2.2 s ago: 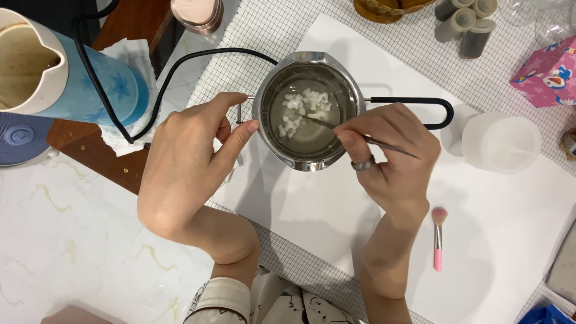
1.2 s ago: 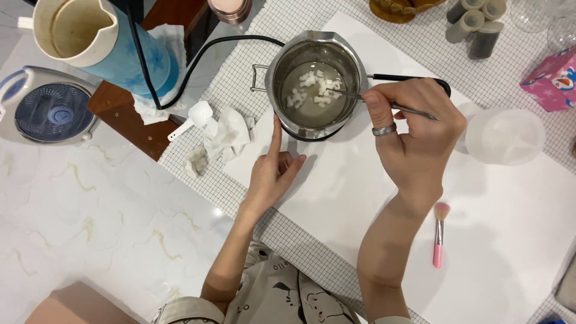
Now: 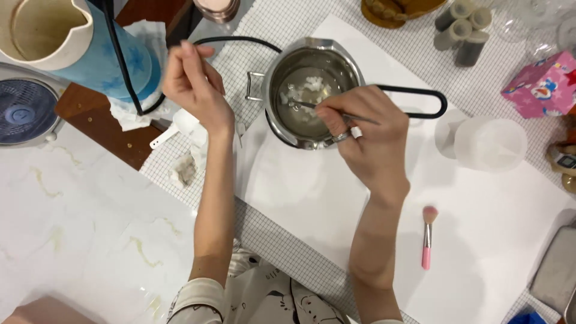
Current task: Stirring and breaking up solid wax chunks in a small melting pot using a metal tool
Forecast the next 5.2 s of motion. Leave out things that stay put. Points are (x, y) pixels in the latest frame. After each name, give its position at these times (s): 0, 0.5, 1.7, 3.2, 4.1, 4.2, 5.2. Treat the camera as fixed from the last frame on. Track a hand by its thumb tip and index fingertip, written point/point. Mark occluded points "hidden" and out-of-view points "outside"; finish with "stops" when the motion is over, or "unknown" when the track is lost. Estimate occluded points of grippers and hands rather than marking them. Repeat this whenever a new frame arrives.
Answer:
thin metal stirring tool: (335, 112) (359, 125) (384, 114) (377, 116) (373, 123) (380, 129) (387, 125)
white tissue: (218, 137) (218, 137) (222, 141) (297, 148) (299, 214) (295, 214) (274, 136)
left hand: (183, 47)/(211, 62) (227, 68)/(236, 60) (226, 152)/(221, 135) (309, 151)/(305, 148) (280, 208)/(278, 191) (274, 208)/(276, 195) (278, 148)/(281, 133)
right hand: (320, 105)/(322, 113) (340, 110)/(347, 119) (370, 96)/(375, 112) (366, 97)/(369, 113) (371, 114)/(355, 112) (380, 116)/(362, 117) (385, 108)/(369, 114)

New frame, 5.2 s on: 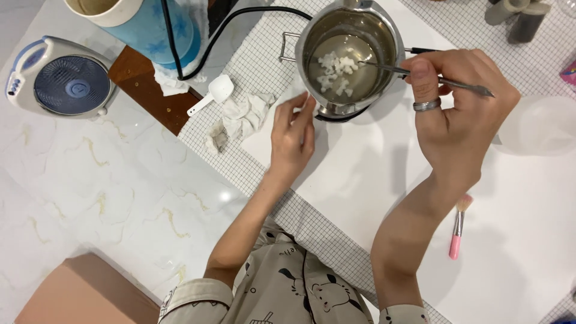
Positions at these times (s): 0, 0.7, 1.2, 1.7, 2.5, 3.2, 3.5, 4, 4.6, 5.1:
thin metal stirring tool: (425, 76) (438, 79) (432, 82) (434, 81) (428, 72) (410, 84) (411, 87) (412, 103) (439, 116) (435, 98)
white tissue: (304, 101) hidden hidden (324, 120) (285, 41) (288, 64) (290, 72) (291, 88) (337, 177) (311, 176)
left hand: (307, 115)/(311, 99) (385, 138)/(385, 95) (368, 125)/(372, 99) (320, 158)/(320, 117) (279, 49)/(300, 33) (345, 21)/(346, 27) (297, 46)/(306, 38) (285, 104)/(286, 87) (325, 189)/(323, 160) (294, 195)/(297, 165)
right hand: (423, 54)/(406, 68) (435, 57)/(421, 73) (425, 62)/(413, 74) (430, 58)/(419, 77) (427, 46)/(421, 58) (402, 68)/(411, 78) (416, 75)/(421, 82) (421, 91)/(417, 94) (434, 103)/(418, 97) (433, 76)/(418, 85)

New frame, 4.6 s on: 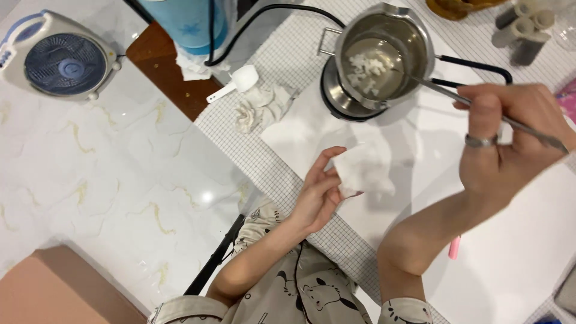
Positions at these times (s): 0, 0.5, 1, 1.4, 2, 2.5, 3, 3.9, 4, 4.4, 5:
thin metal stirring tool: (486, 108) (477, 94) (457, 79) (416, 88) (465, 82) (444, 83) (450, 75) (427, 72) (452, 72) (464, 72) (465, 69)
white tissue: (358, 170) (334, 167) (267, 102) (271, 103) (266, 102) stops
left hand: (345, 181)/(345, 153) (318, 184)/(322, 155) (251, 107)/(253, 102) (278, 118)/(282, 105) (300, 23)/(310, 11) (330, 44)/(335, 28) stops
right hand: (490, 93)/(461, 92) (481, 72)/(458, 83) (449, 58)/(442, 72) (407, 72)/(405, 85) (456, 62)/(457, 77) (433, 63)/(427, 85) (442, 55)/(435, 74) (417, 56)/(413, 72) (437, 52)/(428, 62) (452, 51)/(440, 69) (457, 49)/(441, 68)

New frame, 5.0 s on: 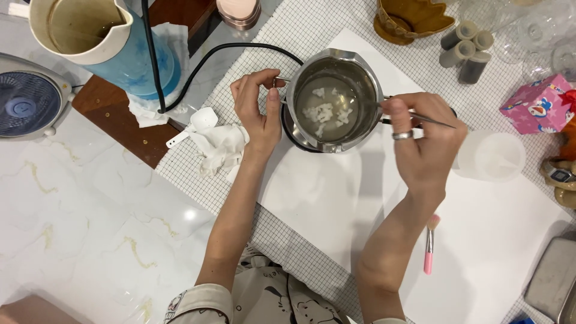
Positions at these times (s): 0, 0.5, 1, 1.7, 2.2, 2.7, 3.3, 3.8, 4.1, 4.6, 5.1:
thin metal stirring tool: (405, 113) (399, 111) (445, 104) (410, 93) (393, 88) (384, 87) (386, 87) (387, 87) (397, 83) (438, 86) (422, 69)
left hand: (275, 88)/(280, 72) (270, 89)/(274, 71) (268, 89)/(277, 78) (282, 84)/(284, 59) stops
right hand: (394, 96)/(383, 110) (405, 100)/(389, 108) (429, 98)/(421, 101) (400, 84)/(403, 86) (382, 85)/(377, 85) (387, 82)/(379, 84) (386, 78)/(375, 78) (388, 81)/(381, 89) (388, 79)/(380, 67) (442, 88)/(431, 70) (389, 51)/(389, 88)

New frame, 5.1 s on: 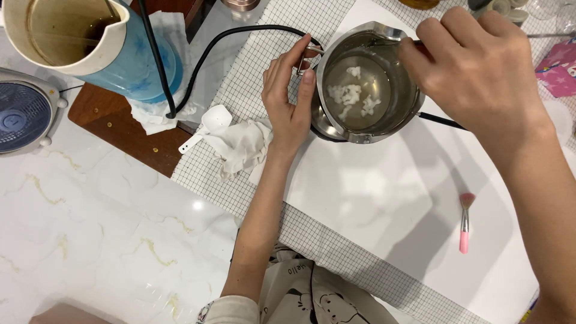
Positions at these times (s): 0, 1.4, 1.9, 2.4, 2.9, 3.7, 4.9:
thin metal stirring tool: (477, 40) (468, 37) (469, 50) (470, 66) stops
left hand: (309, 71)/(307, 38) (309, 71)/(306, 40) (309, 71)/(305, 41) (310, 70)/(305, 41) (312, 74)/(306, 47) (311, 75)/(305, 49) (299, 77)/(308, 85)
right hand: (434, 21)/(435, 65) (445, 33)/(439, 73) (452, 45)/(444, 84) (473, 60)/(450, 90) (465, 58)/(447, 94) (464, 58)/(448, 91) (458, 55)/(449, 90)

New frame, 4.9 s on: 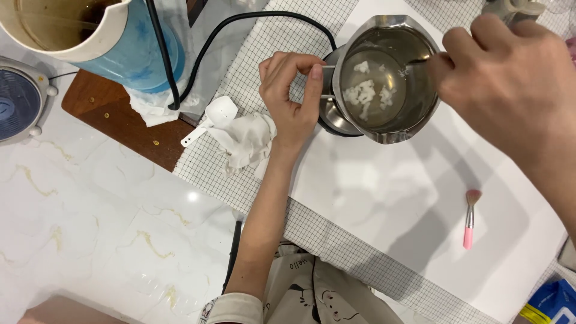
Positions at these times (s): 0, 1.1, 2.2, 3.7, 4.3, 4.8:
thin metal stirring tool: (491, 56) (483, 54) (486, 59) (492, 68) (498, 64) (507, 73)
steel melting pot with black handle: (388, 78) (388, 83) (391, 85) (391, 88) (393, 88) (398, 89)
left hand: (316, 66)/(324, 75) (331, 84)/(309, 119) (340, 90)/(310, 120) (341, 80)/(354, 43) (344, 93)/(354, 38) (350, 97)/(356, 42)
right hand: (482, 46)/(470, 83) (472, 38)/(461, 79) (470, 49)/(462, 86) (476, 65)/(468, 106) (472, 54)/(468, 95) (461, 66)/(458, 102)

